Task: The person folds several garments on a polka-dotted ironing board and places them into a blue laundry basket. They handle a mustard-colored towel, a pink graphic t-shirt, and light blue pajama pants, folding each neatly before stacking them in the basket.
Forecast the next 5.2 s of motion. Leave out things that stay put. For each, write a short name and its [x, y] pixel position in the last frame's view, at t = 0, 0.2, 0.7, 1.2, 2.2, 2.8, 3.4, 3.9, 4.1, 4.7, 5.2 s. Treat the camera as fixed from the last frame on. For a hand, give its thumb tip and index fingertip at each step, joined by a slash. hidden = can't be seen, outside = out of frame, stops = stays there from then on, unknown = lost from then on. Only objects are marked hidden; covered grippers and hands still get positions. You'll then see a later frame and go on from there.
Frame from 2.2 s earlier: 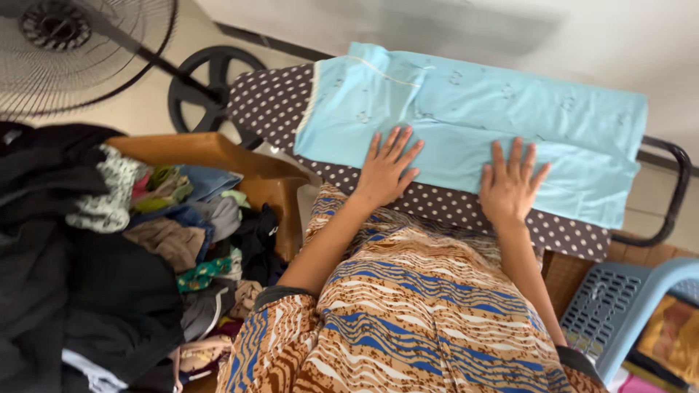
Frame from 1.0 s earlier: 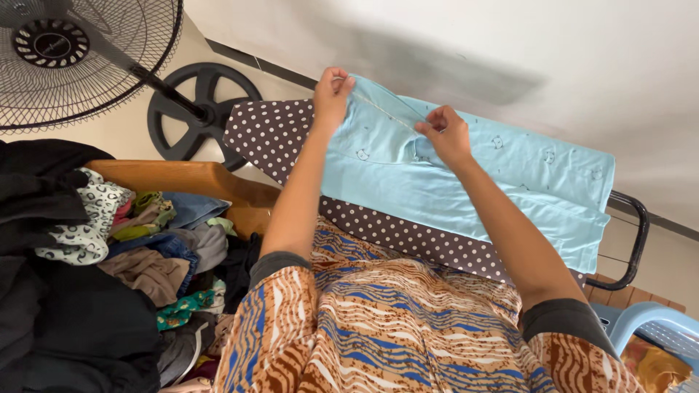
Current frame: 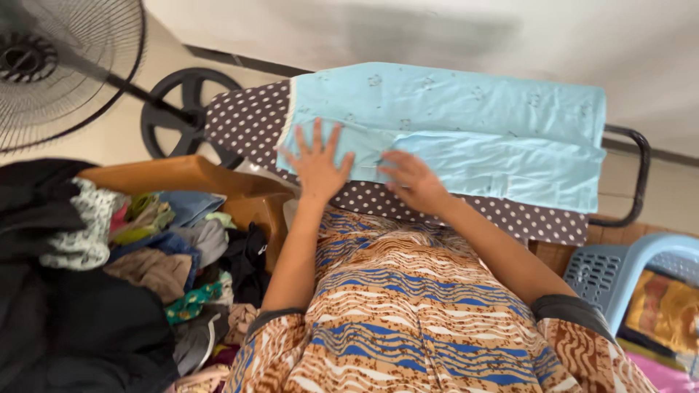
light blue printed pajama garment: [446, 133] [442, 131] [447, 136] [447, 138] [425, 172] [425, 168] [435, 166] [438, 127] [438, 158] [437, 169] [430, 172]
left hand: [351, 153]/[337, 125] [347, 159]/[321, 122] [343, 185]/[343, 167] [320, 189]/[331, 178] [307, 79]/[290, 89] [307, 60]/[300, 54] [324, 134]/[315, 114] [284, 48]/[295, 35] [287, 135]/[298, 131] [301, 200]/[309, 199] [284, 102]/[276, 110]
right hand: [389, 187]/[383, 172] [498, 159]/[504, 143] [557, 214]/[562, 202] [579, 212]/[577, 211] [572, 95]/[578, 102] [582, 94]/[599, 78] [572, 140]/[589, 122] [648, 73]/[651, 61] [617, 142]/[618, 143] [611, 186]/[607, 179] [565, 143]/[567, 126]

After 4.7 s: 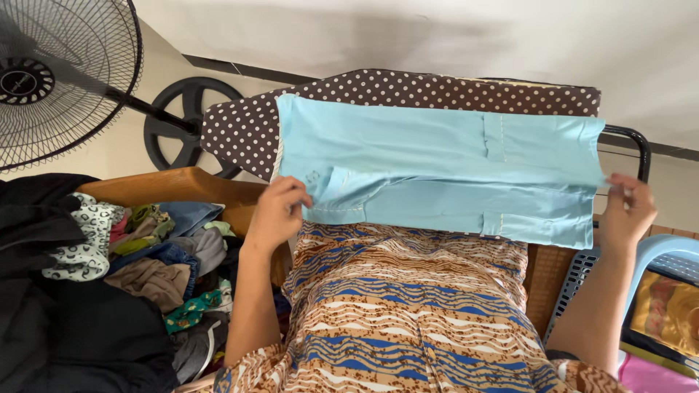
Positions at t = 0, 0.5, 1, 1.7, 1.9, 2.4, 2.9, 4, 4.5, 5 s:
light blue printed pajama garment: [437, 171] [430, 174] [428, 175] [444, 156] [450, 153] [445, 150] [443, 152] [419, 156] [432, 165] [427, 162]
left hand: [297, 203]/[306, 202] [282, 103]/[274, 111] [274, 100]/[264, 101] [259, 135]/[253, 120] [232, 146]/[238, 139] [260, 164]/[268, 163] [264, 99]/[295, 109] [320, 128]/[320, 111] [328, 134]/[322, 104] [330, 135]/[320, 117]
right hand: [616, 189]/[612, 182] [569, 145]/[571, 127] [558, 141]/[567, 122] [565, 130]/[567, 111] [434, 137]/[432, 130] [355, 175]/[347, 150] [366, 101]/[367, 91] [379, 135]/[377, 116] [361, 112]/[358, 92] [456, 158]/[457, 137]

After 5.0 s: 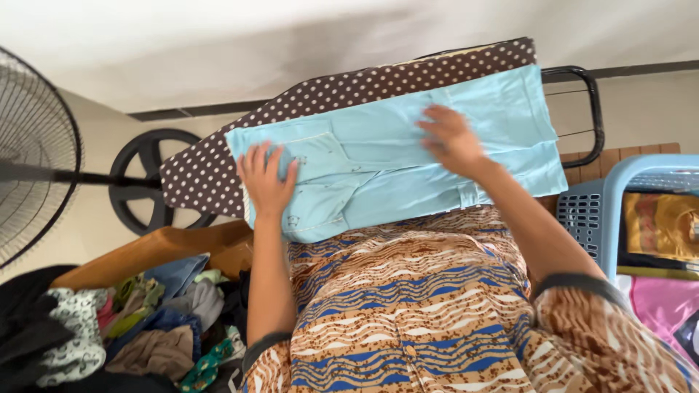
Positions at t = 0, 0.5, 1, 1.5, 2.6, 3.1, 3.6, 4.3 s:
light blue printed pajama garment: [399, 156] [399, 153] [401, 150] [405, 139] [410, 134] [412, 130] [402, 132] [402, 143]
left hand: [297, 162]/[282, 149] [276, 167]/[281, 162] [285, 143]/[285, 145] [296, 188]/[290, 181] [262, 176]/[257, 175] [241, 207]/[236, 205] [264, 205]/[237, 205] [348, 176]/[333, 154]
right hand: [425, 143]/[418, 123] [538, 121]/[535, 114] [535, 86]/[534, 74] [560, 116]/[559, 119] [561, 119]/[565, 113] [543, 114]/[546, 100] [438, 135]/[436, 116] [516, 120]/[523, 104]

